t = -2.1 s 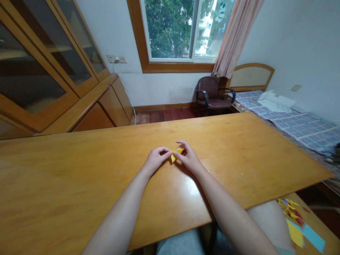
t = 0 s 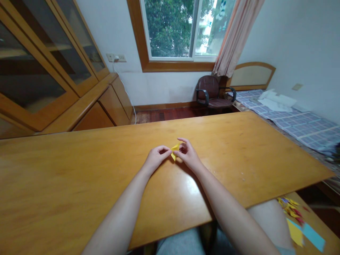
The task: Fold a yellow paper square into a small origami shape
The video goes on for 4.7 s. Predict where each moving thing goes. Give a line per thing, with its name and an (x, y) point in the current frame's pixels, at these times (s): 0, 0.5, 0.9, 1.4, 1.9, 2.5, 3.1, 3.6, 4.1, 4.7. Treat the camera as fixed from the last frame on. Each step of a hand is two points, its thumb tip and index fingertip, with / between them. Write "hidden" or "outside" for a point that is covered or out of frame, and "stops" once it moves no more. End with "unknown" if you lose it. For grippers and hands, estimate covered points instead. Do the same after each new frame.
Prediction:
right hand: (175, 152)/(178, 140) (175, 152)/(178, 140) (176, 151)/(178, 139) (176, 151)/(178, 140) (176, 151)/(178, 140) (176, 151)/(178, 139) (180, 147)/(184, 137) (182, 145)/(186, 137) (182, 145)/(185, 137) (177, 150)/(180, 139)

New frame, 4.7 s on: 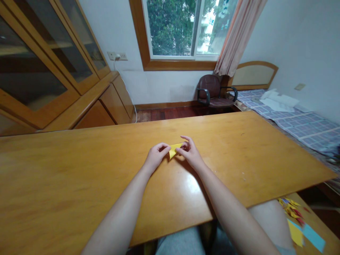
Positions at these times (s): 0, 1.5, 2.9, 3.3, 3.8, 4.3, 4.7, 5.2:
folded yellow origami paper: (174, 149) (174, 147) (171, 143) (175, 146) (170, 143) (172, 145) (178, 151) (176, 151)
right hand: (178, 149)/(181, 138) (177, 150)/(181, 138) (177, 150)/(181, 138) (177, 150)/(181, 138) (175, 153)/(180, 139) (178, 148)/(178, 142) (177, 149)/(178, 153) (178, 148)/(178, 150)

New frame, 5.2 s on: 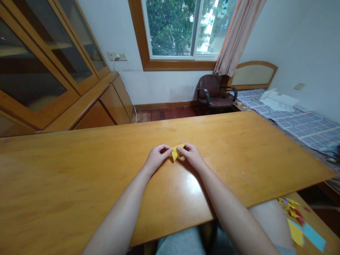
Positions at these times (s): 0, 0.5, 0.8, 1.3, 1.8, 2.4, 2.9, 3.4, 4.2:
right hand: (178, 148)/(178, 151) (178, 148)/(178, 151) (177, 149)/(177, 151) (177, 149)/(177, 151) (177, 149)/(177, 151) (177, 148)/(177, 151) (177, 148)/(177, 151) (177, 149)/(177, 148) (178, 149)/(179, 142)

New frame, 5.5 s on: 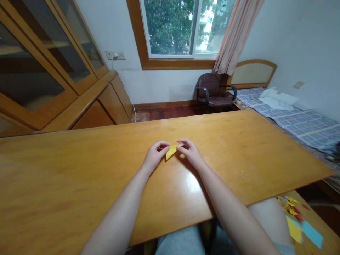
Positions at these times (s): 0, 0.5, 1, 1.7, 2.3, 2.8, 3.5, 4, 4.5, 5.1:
folded yellow origami paper: (172, 151) (172, 151) (169, 151) (174, 142) (174, 143) (176, 146) (178, 144) (178, 144) (176, 147) (175, 150)
right hand: (177, 148)/(178, 143) (178, 147)/(178, 143) (176, 151)/(173, 149) (179, 145)/(179, 146) (177, 147)/(178, 147) (176, 147)/(176, 149) (179, 145)/(179, 147) (179, 145)/(178, 147) (176, 148)/(176, 150) (177, 147)/(178, 150)

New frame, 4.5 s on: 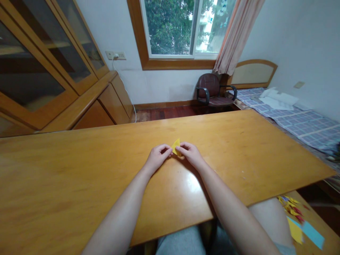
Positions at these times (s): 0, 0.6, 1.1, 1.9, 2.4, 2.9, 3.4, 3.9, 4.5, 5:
folded yellow origami paper: (176, 147) (176, 150) (172, 159) (171, 154) (170, 153) (164, 147) (171, 151) (174, 152) (178, 148) (175, 150)
left hand: (172, 150)/(172, 153) (172, 150)/(172, 152) (173, 151)/(171, 152) (171, 148)/(170, 149) (170, 148)/(169, 151) (162, 143)/(161, 145) (171, 148)/(169, 149) (172, 150)/(170, 152) (167, 147)/(166, 149) (171, 149)/(170, 149)
right hand: (177, 148)/(176, 150) (178, 147)/(178, 150) (174, 153)/(173, 156) (175, 152)/(174, 155) (175, 152)/(175, 155) (179, 147)/(178, 150) (176, 150)/(175, 152) (176, 150)/(176, 153) (182, 145)/(183, 148) (178, 148)/(179, 150)

